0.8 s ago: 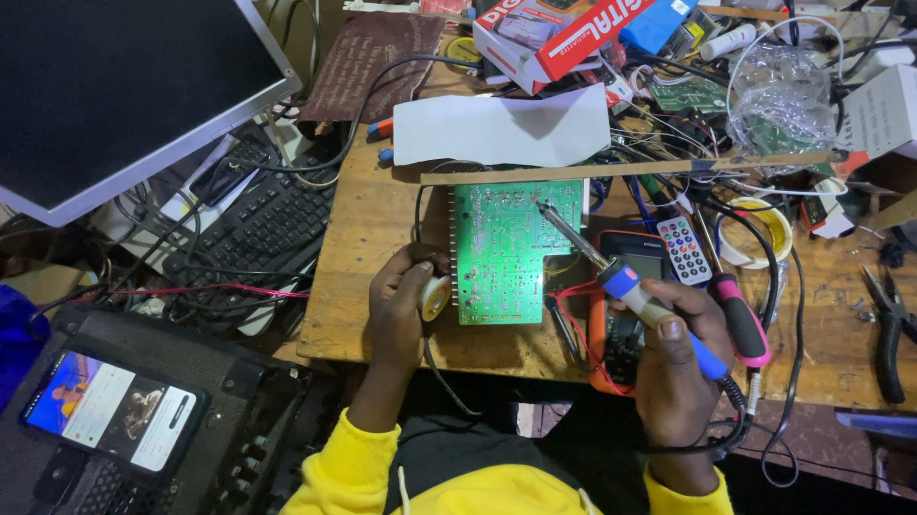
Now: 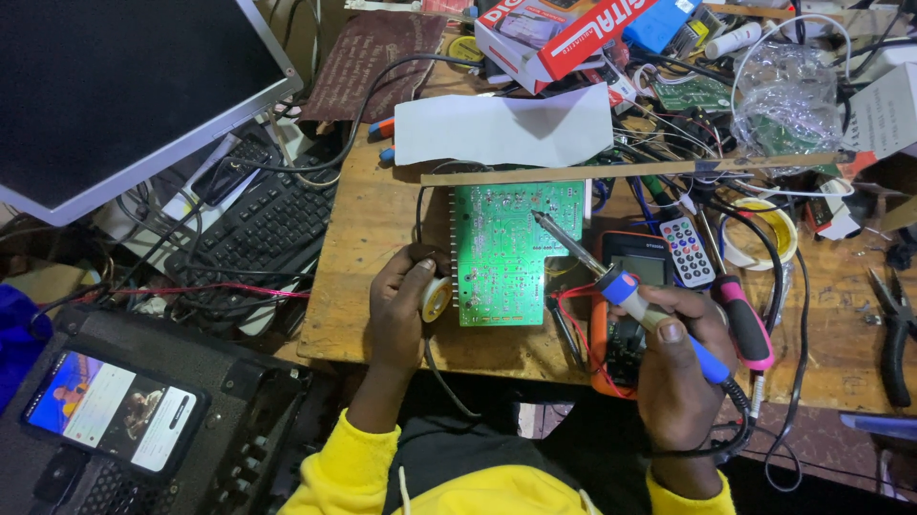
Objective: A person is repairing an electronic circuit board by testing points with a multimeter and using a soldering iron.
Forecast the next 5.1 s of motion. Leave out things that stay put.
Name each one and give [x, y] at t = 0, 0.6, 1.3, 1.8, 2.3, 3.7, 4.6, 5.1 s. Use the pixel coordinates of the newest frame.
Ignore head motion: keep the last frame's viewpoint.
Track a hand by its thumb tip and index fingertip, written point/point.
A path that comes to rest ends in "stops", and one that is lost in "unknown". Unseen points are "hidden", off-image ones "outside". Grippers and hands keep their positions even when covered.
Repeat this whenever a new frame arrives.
blue and grey soldering iron: [630, 298] [615, 297] [626, 294] [673, 303] [878, 365] [612, 271] stops
right hand: [670, 323]/[649, 293] [649, 324]/[630, 288] [665, 325]/[644, 287] [719, 340]/[690, 292] [879, 402]/[887, 353] [652, 290]/[624, 257] [642, 301]/[622, 267] [643, 300]/[622, 263]

